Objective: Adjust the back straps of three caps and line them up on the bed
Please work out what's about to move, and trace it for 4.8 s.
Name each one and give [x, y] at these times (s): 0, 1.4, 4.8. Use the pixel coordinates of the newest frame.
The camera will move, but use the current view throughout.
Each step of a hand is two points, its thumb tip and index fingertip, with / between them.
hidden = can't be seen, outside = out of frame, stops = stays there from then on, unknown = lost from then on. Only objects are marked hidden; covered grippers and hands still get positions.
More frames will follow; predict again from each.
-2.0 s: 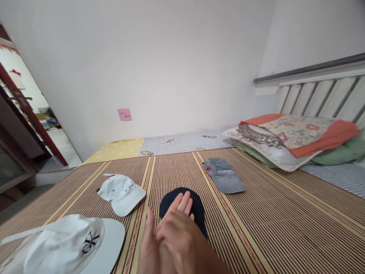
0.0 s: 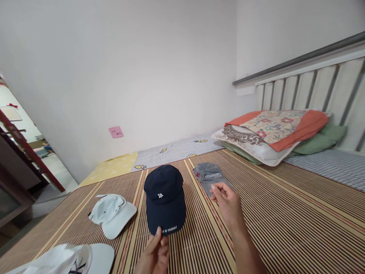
navy blue cap: [165, 199] [180, 182] [174, 184]
left hand: [163, 230]/[157, 235] [178, 191]/[180, 191] [137, 233]/[139, 212]
right hand: [212, 185]/[212, 191] [208, 186]/[208, 191] outside/[126, 259]

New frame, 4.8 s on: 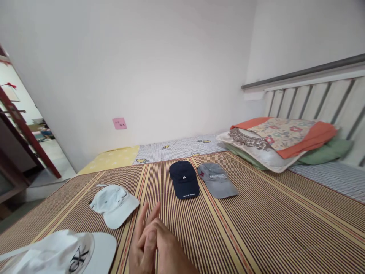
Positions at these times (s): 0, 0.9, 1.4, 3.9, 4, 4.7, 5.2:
white cap with polo player logo: [115, 204] [115, 204] [115, 204] [172, 243] [171, 242] [176, 243] [176, 246]
left hand: [149, 225]/[147, 204] [135, 227]/[134, 219] [123, 207]/[128, 205] [164, 249]/[164, 248] [164, 247]/[163, 241] [150, 245]/[160, 237] [170, 263]/[166, 263]
right hand: outside/[136, 249] [158, 257]/[163, 251] [172, 234]/[174, 232] [195, 227]/[184, 230] [192, 221]/[181, 222] [197, 232]/[203, 232] [181, 250]/[183, 241]

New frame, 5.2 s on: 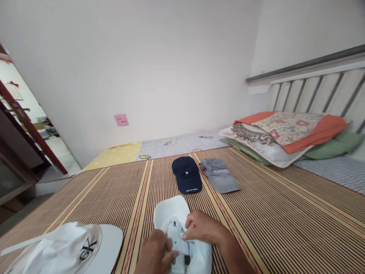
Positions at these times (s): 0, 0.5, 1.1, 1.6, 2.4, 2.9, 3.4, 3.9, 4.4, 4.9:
white cap with polo player logo: [180, 237] [180, 238] [182, 235] [179, 222] [177, 224] [174, 229] [175, 231] [176, 230] [176, 231] [178, 232]
left hand: [174, 253]/[171, 253] [156, 229]/[156, 238] [166, 225]/[172, 230] [168, 222]/[169, 229] [166, 223]/[171, 229] [161, 227]/[162, 233] [160, 227]/[163, 234] [161, 227]/[163, 235] [164, 230]/[164, 236] [170, 235]/[166, 241]
right hand: [185, 241]/[187, 233] [194, 235]/[192, 233] [183, 228]/[183, 223] [187, 207]/[185, 207] [176, 215]/[179, 219] [173, 220]/[175, 224] [169, 225]/[169, 227] [169, 229]/[169, 231] [171, 236]/[170, 237] [174, 237]/[172, 237]

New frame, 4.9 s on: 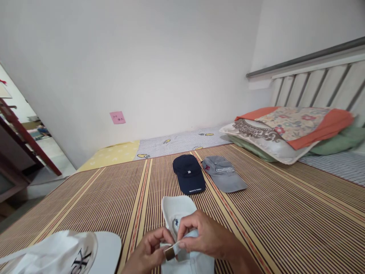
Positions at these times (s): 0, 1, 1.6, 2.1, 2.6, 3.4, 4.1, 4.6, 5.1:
white cap with polo player logo: [184, 242] [185, 243] [185, 244] [183, 245] [183, 246] [184, 244] [184, 245] [184, 245] [184, 250]
left hand: [175, 247]/[170, 253] [171, 236]/[170, 248] [172, 239]/[169, 249] [174, 241]/[172, 254] [175, 238]/[174, 249] [172, 237]/[170, 247] [173, 232]/[174, 248] [165, 246]/[172, 247] [171, 252]/[176, 251]
right hand: [180, 249]/[178, 249] [179, 243]/[177, 240] [182, 239]/[181, 239] [181, 250]/[181, 249] [177, 246]/[179, 239] [190, 237]/[187, 236] [186, 241]/[188, 242] [187, 241]/[187, 240] [189, 245]/[187, 243]

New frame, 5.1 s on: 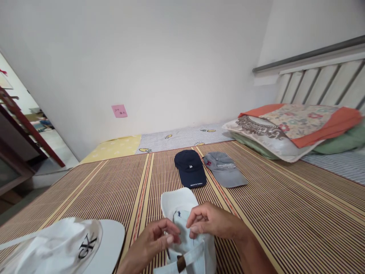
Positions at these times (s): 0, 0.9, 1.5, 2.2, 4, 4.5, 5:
white cap with polo player logo: [186, 237] [182, 232] [183, 233] [181, 233] [176, 246] [168, 234] [174, 225]
left hand: [174, 238]/[178, 238] [170, 242]/[167, 247] [170, 238]/[167, 245] [168, 241]/[164, 243] [135, 228]/[140, 220] [136, 214]/[146, 207] [150, 217]/[158, 210]
right hand: [191, 233]/[188, 232] [193, 234]/[190, 229] [194, 230]/[191, 227] [189, 243]/[189, 237] [227, 228]/[206, 226] [196, 195]/[173, 206] [203, 195]/[179, 199]

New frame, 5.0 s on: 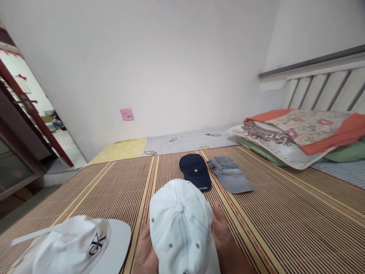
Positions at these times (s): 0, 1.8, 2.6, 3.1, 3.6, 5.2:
white cap with polo player logo: [181, 227] [182, 227] [179, 229] [177, 231] stops
left hand: [158, 217]/[167, 211] [152, 207]/[166, 199] [154, 211]/[164, 203] [158, 213]/[163, 208] [157, 213]/[162, 208] unknown
right hand: [210, 198]/[186, 202] [206, 189]/[186, 190] [199, 192]/[182, 196] [193, 197]/[184, 200] [193, 199]/[186, 200] [194, 212]/[193, 202]

